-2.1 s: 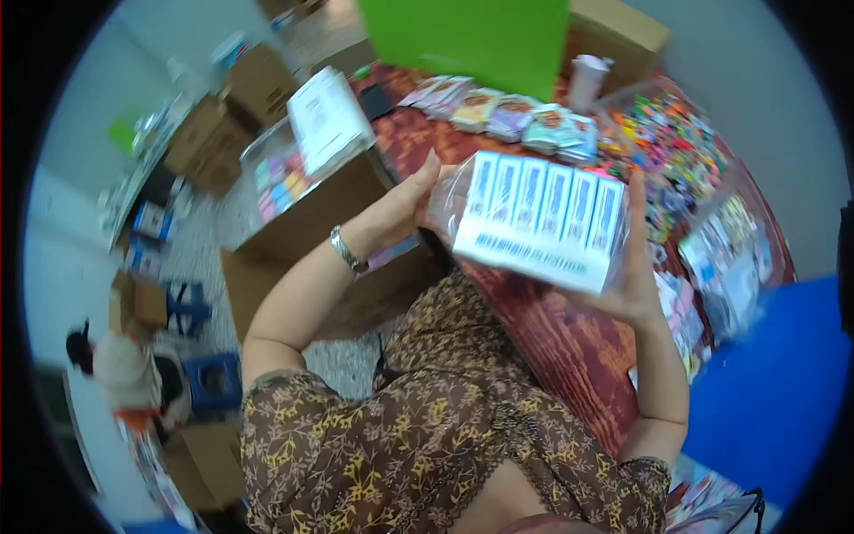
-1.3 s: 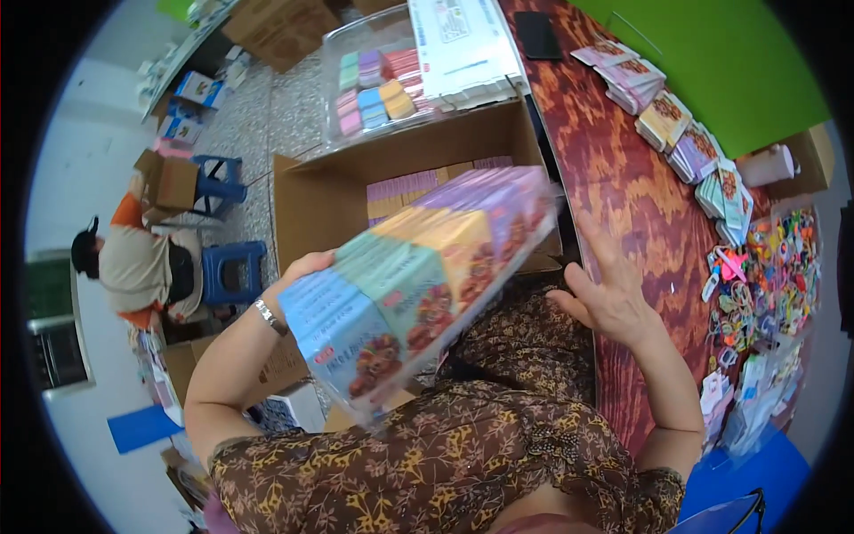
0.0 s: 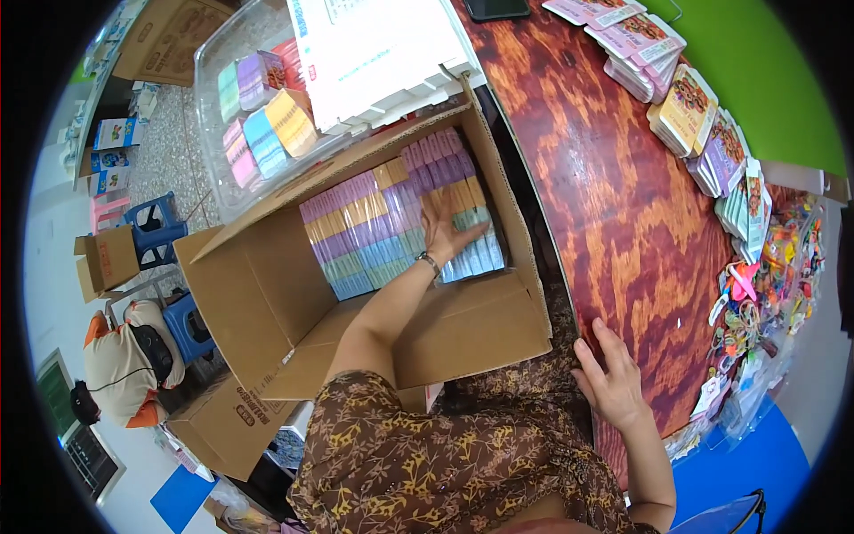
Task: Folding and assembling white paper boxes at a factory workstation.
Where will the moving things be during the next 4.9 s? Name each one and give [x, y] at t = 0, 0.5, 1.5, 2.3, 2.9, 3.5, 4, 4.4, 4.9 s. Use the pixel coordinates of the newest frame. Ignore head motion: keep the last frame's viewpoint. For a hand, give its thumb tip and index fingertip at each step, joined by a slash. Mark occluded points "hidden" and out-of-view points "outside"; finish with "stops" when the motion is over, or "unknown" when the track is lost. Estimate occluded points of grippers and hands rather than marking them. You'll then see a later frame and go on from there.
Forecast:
shrink-wrapped pack of pastel boxes: [454, 207] [468, 201] [478, 226] stops
stack of flat light-blue cartons: [751, 234] [751, 234] [760, 220] [752, 216] [742, 199] [747, 208] [751, 209] stops
left hand: [481, 223]/[433, 186] [495, 238]/[476, 195] [472, 221]/[447, 221] [672, 282]/[680, 258] [703, 180]/[718, 142] [652, 104]/[618, 102] [710, 236]/[716, 220] [717, 235]/[740, 216] [711, 234]/[730, 210]
right hand: [584, 367]/[577, 344] [590, 374]/[589, 343] [756, 229]/[773, 222] [751, 225]/[761, 225] [728, 201]/[738, 206] [743, 225]/[758, 225] [741, 224]/[764, 226] [739, 220]/[760, 221] [748, 216]/[765, 215]

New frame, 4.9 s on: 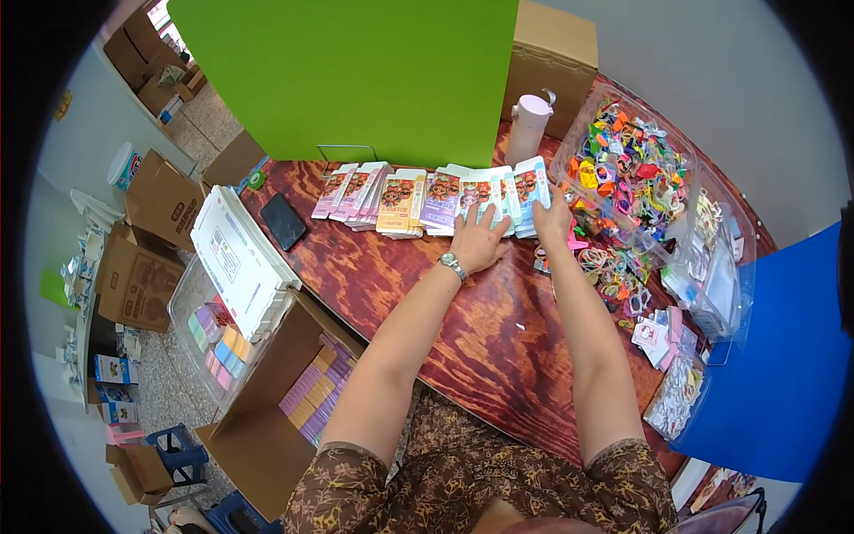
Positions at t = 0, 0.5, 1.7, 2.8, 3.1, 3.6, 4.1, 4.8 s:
long white paper box blank: [240, 260] [240, 260] [224, 254] [170, 239] [151, 370] [509, 422] [534, 381] [531, 390]
left hand: [507, 249]/[508, 219] [486, 228]/[484, 203] [272, 252]/[252, 268] [191, 259]/[192, 260] [117, 335]/[123, 320] [441, 340]/[447, 335] [501, 331]/[514, 313] [483, 350]/[507, 335]
right hand: [536, 203]/[551, 184] [543, 203]/[568, 184] [494, 304]/[492, 279] [480, 324]/[476, 304] [439, 331]/[425, 303] [568, 384]/[562, 366] [580, 363]/[582, 349] [562, 387]/[544, 367]

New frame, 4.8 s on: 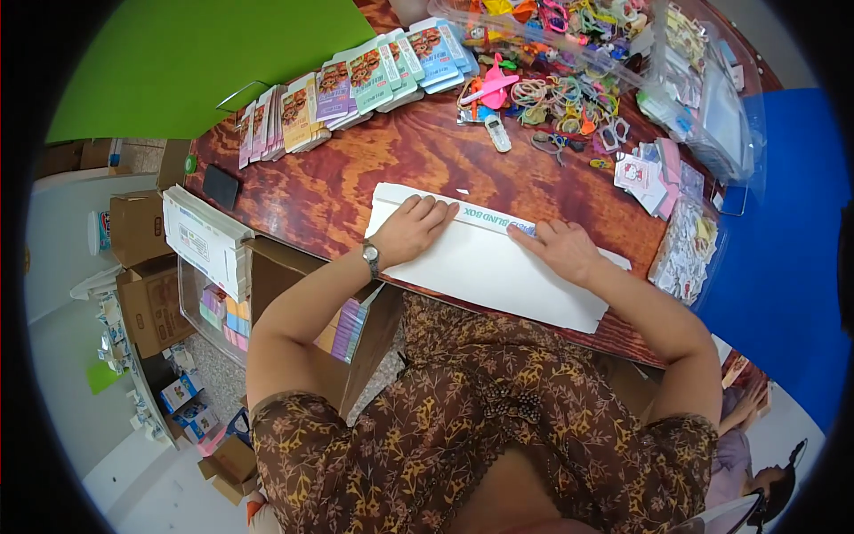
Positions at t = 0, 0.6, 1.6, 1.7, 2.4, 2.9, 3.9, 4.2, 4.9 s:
long white paper box blank: [494, 262] [492, 263] [493, 268] [489, 267] [492, 263] [494, 258] [493, 252] [491, 257] [502, 244]
left hand: [436, 226]/[455, 203] [489, 226]/[497, 193] [420, 242]/[435, 211] [419, 242]/[433, 211] [437, 308]/[463, 275] [428, 294]/[448, 246] [425, 269]/[436, 259] [427, 272]/[438, 260] [447, 271]/[451, 263]
right hand: [542, 249]/[513, 229] [524, 263]/[512, 230] [553, 287]/[547, 241] [562, 289]/[557, 243] [526, 326]/[520, 286] [597, 302]/[621, 282] [612, 293]/[629, 267] [542, 315]/[527, 297] [539, 290]/[524, 277]

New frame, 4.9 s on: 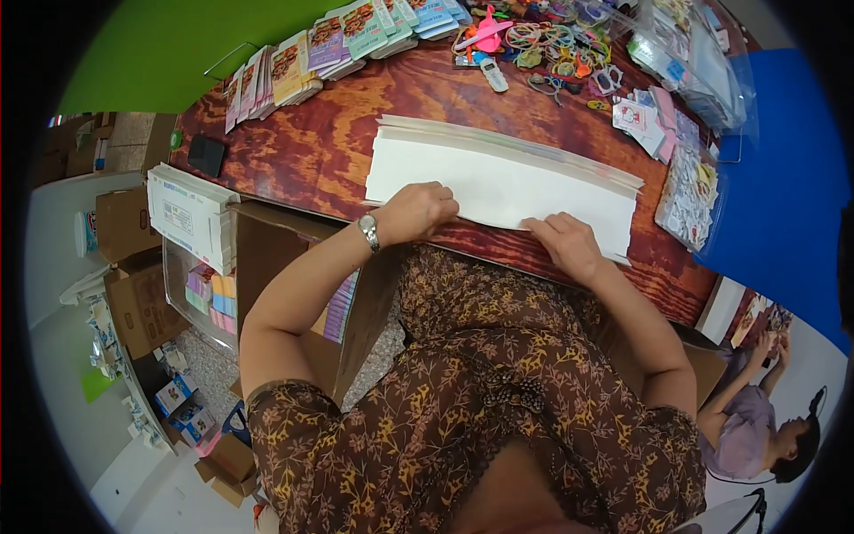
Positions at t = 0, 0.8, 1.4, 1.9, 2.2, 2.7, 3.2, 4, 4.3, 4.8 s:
long white paper box blank: [504, 187] [503, 182] [505, 189] [507, 196] [505, 195] [501, 177] [486, 182] [483, 176] stops
left hand: [447, 218]/[451, 208] [457, 258]/[497, 222] [462, 264]/[498, 218] [440, 252]/[469, 209] [446, 244]/[473, 206] [447, 218]/[459, 202] [449, 218]/[450, 199] [410, 177]/[377, 165] [403, 179]/[373, 167] [402, 177]/[373, 157]
right hand: [546, 235]/[530, 221] [536, 234]/[512, 215] [523, 271]/[505, 226] [570, 280]/[555, 240] [566, 273]/[552, 236] [522, 198]/[510, 170] [444, 119]/[436, 104] [432, 101]/[418, 89] [421, 92]/[407, 82] [420, 96]/[411, 95]

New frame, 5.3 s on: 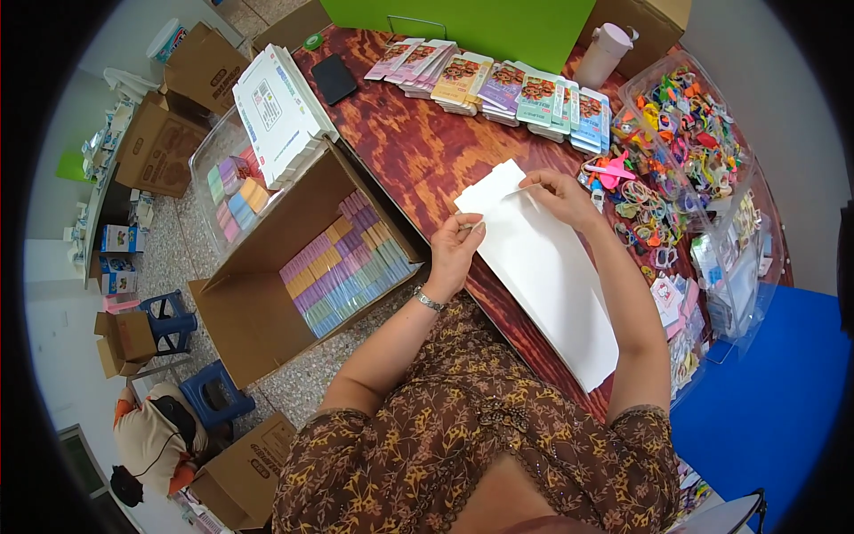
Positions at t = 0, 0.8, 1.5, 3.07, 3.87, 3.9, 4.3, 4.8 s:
long white paper box blank: [544, 274] [554, 279] [550, 285] [546, 291] [545, 294] [544, 296] [546, 299] [538, 289]
left hand: [485, 229]/[481, 219] [485, 225]/[489, 214] [498, 235]/[498, 233] [482, 218]/[489, 210] [491, 222]/[498, 209] [487, 222]/[497, 208] [485, 225]/[497, 210] [480, 193]/[488, 180]
right hand: [532, 188]/[526, 188] [530, 200]/[528, 192] [529, 217]/[525, 213] [518, 208]/[518, 203] [510, 205]/[502, 201] [509, 205]/[502, 201] [527, 212]/[520, 206] [605, 284]/[600, 265]

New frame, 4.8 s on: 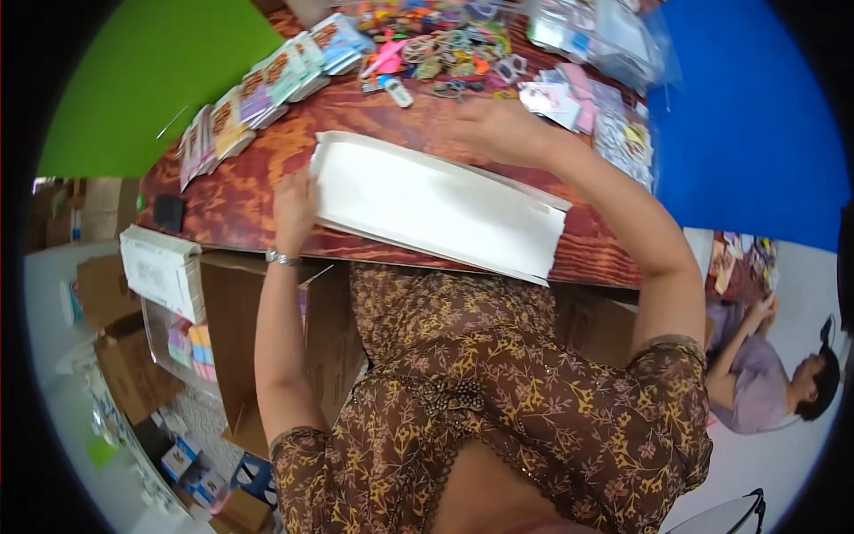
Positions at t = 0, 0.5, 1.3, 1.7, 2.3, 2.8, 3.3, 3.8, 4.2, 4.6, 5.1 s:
left hand: [314, 181]/[311, 166] [513, 275]/[513, 253] [522, 284]/[517, 269] [510, 276]/[518, 260] [495, 243]/[513, 199] [498, 242]/[503, 207] [498, 249]/[500, 216] [498, 251]/[481, 234] [486, 251]/[474, 230] [482, 259]/[477, 237] [475, 262]/[465, 255]
right hand: [464, 147]/[442, 137] [548, 216]/[552, 206] [541, 210]/[547, 209] [558, 178]/[562, 181] [520, 226]/[514, 211] [527, 212]/[532, 192] [536, 227]/[513, 201] [519, 212]/[513, 208] [501, 218]/[498, 202] [499, 216]/[484, 208] [511, 218]/[488, 215]

